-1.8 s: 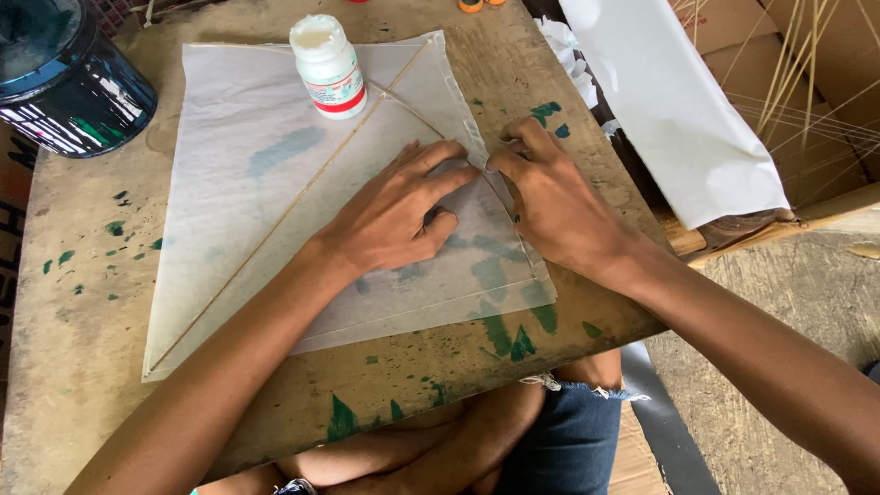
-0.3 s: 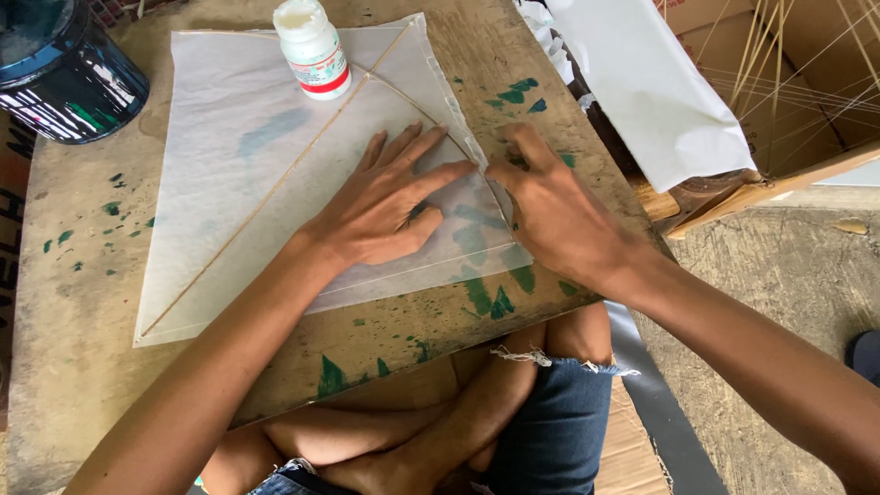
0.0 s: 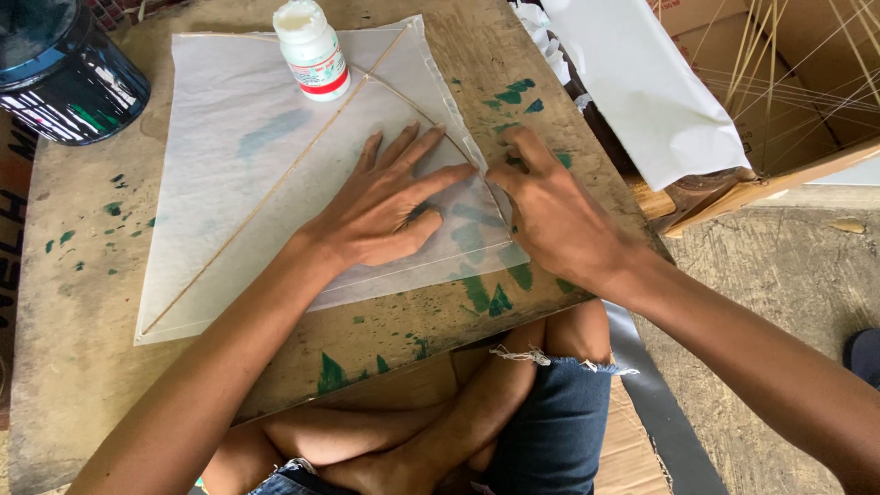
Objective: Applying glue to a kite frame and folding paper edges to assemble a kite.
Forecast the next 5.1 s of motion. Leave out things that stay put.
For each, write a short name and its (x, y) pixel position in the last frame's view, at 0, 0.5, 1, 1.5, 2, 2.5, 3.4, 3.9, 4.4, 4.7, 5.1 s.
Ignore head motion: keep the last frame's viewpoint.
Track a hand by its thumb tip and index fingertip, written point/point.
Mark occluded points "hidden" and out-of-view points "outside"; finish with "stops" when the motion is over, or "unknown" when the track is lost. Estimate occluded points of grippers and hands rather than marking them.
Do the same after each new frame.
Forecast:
left hand: (428, 219)/(476, 171) (433, 223)/(474, 172) (433, 223)/(472, 174) (394, 137)/(361, 94) (341, 95)/(267, 54) (337, 97)/(270, 49) (341, 99)/(269, 56) (438, 194)/(476, 177) (450, 226)/(494, 207) (445, 222)/(492, 205) (442, 217)/(488, 199)
right hand: (520, 199)/(484, 186) (513, 204)/(487, 186) (526, 194)/(501, 188) (446, 73)/(431, 57) (313, 92)/(306, 61) (308, 95)/(307, 58) (335, 79)/(304, 19) (523, 165)/(494, 154) (530, 194)/(509, 196) stops

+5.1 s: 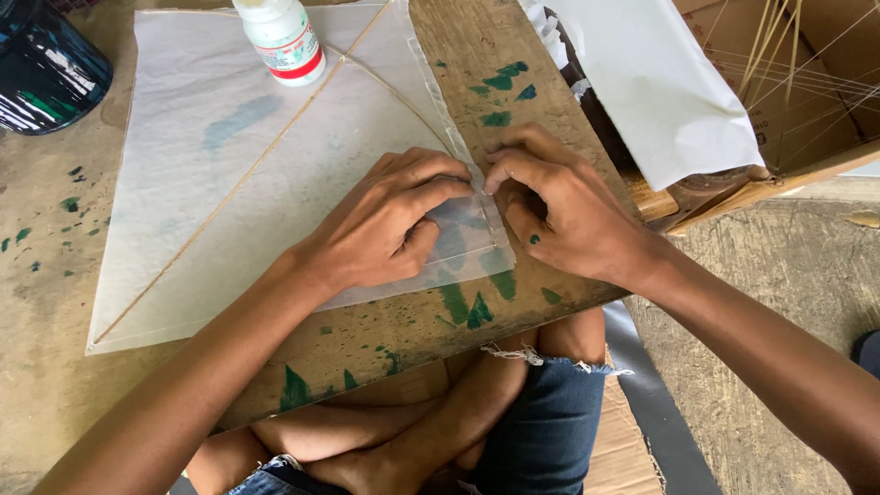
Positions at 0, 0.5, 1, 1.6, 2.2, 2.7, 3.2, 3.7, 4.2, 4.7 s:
left hand: (420, 215)/(471, 196) (421, 216)/(472, 199) (419, 216)/(472, 198) (418, 216)/(468, 200) (419, 217)/(469, 199) (424, 218)/(476, 198) (423, 228)/(486, 210) (423, 227)/(484, 212) (419, 229)/(478, 203) (306, 69)/(213, 23)
right hand: (513, 194)/(491, 195) (512, 202)/(488, 198) (506, 201)/(485, 199) (519, 207)/(478, 198) (519, 208)/(475, 188) (511, 205)/(481, 205) (518, 221)/(484, 211) (529, 223)/(498, 208) (557, 219)/(515, 214) (327, 42)/outside

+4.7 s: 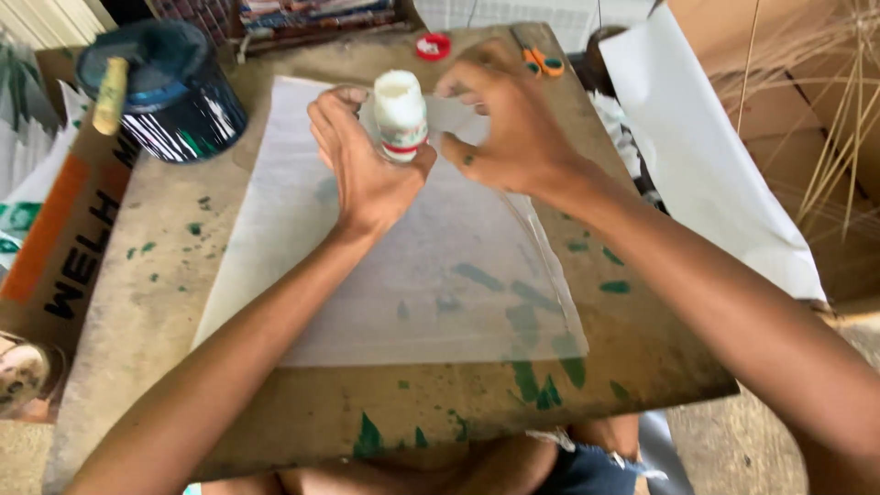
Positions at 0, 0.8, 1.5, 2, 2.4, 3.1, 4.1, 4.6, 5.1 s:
left hand: (423, 149)/(364, 108) (421, 141)/(381, 103) (416, 144)/(379, 102) (431, 195)/(451, 172) (497, 297)/(548, 283) (499, 322)/(564, 305) stops
right hand: (454, 135)/(436, 101) (380, 145)/(395, 110) (391, 147)/(391, 101) (510, 171)/(493, 122) (607, 296)/(567, 259) (603, 327)/(574, 319) (611, 347)/(577, 343) (598, 346)/(581, 353) (637, 358)/(596, 365)

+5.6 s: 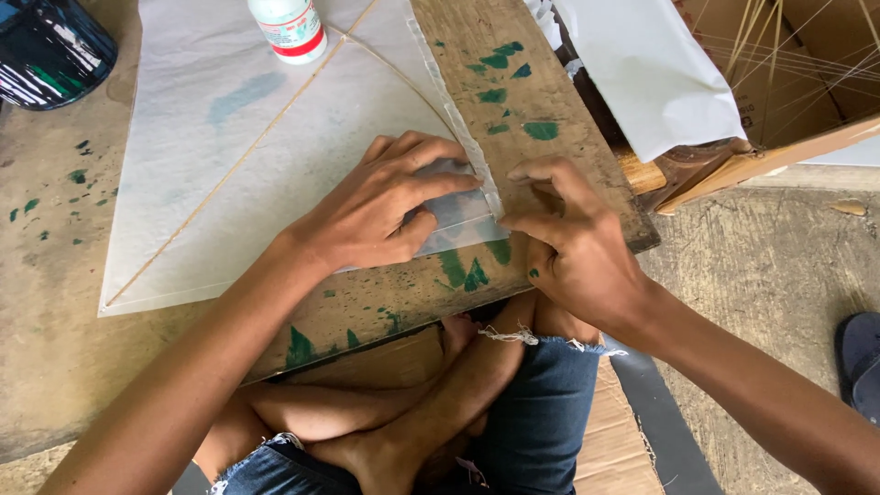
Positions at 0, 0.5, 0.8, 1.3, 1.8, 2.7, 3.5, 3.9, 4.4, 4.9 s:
white glue jar with red-striped label: (289, 22) (289, 22) (289, 22) (289, 22) (289, 22) (289, 22) (289, 22) (289, 22) (289, 22) outside
left hand: (417, 214)/(478, 190) (417, 213)/(478, 191) (421, 213)/(476, 190) (421, 212)/(477, 189) (422, 213)/(478, 190) (423, 211)/(476, 190) (420, 214)/(477, 190) (408, 188)/(456, 155) (305, 61)/outside (336, 3)/outside
right hand: (539, 227)/(498, 225) (536, 235)/(499, 237) (555, 237)/(513, 241) (544, 240)/(507, 242) (532, 233)/(506, 240) (547, 227)/(504, 216) (547, 224)/(507, 228) (524, 186)/(489, 151) (304, 51)/outside outside

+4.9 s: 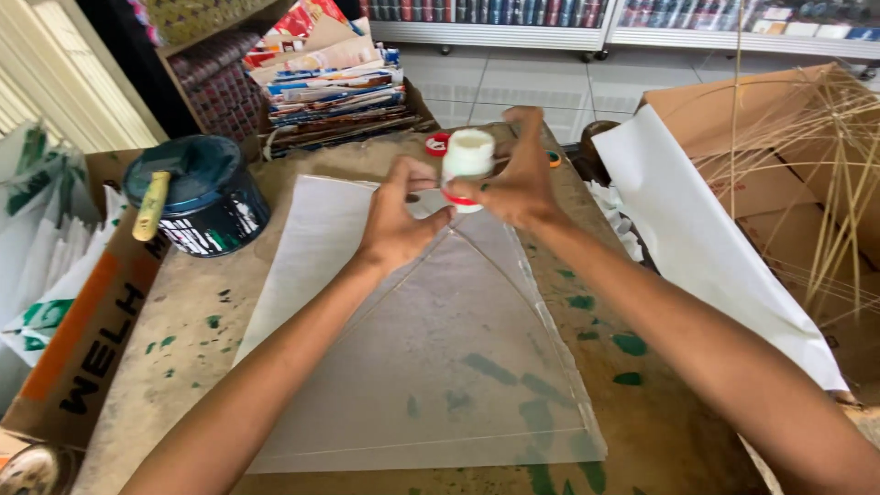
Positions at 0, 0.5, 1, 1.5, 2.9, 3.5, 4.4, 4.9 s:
white glue jar with red-striped label: (466, 170) (562, 193) (552, 177) stops
white paper kite with bamboo frame: (410, 313) (410, 313) (410, 313) (410, 313) (404, 356) (437, 398) (361, 436) (367, 431)
left hand: (452, 210)/(431, 171) (541, 222)/(539, 208) (535, 205)/(531, 191) (533, 205)/(529, 191) (428, 240)/(432, 224) (404, 283)/(408, 260) (285, 332)/(281, 319) (357, 285)/(351, 275)
right hand: (450, 190)/(505, 115) (546, 206)/(606, 154) (535, 190)/(593, 140) (542, 196)/(607, 142) (455, 249)/(452, 202) (427, 265)/(423, 217) (350, 277)/(346, 271) (445, 257)/(447, 211)

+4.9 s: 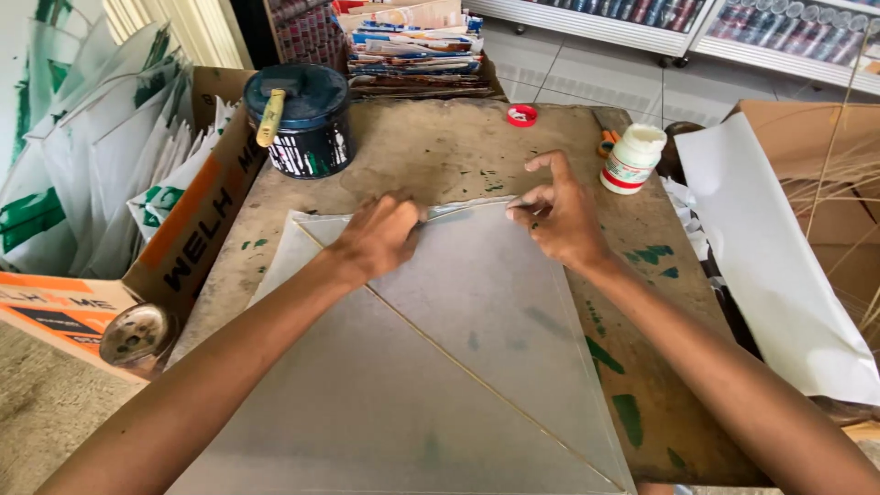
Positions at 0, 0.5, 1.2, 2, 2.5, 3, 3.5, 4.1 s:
white paper kite with bamboo frame: (419, 351) (397, 343) (403, 334) (407, 330) stops
left hand: (422, 228)/(417, 217) (443, 222)/(445, 212) (515, 213)/(511, 206) (523, 198)/(518, 201) (513, 190)/(509, 191) (498, 170)/(487, 179) (490, 175)/(493, 166) (437, 156)/(441, 157)
right hand: (514, 214)/(526, 171) (508, 206)/(530, 169) (534, 195)/(549, 168) (542, 187)/(561, 161) (551, 188)/(568, 158) (539, 209)/(548, 169) (532, 218)/(535, 179) (533, 217)/(536, 177)

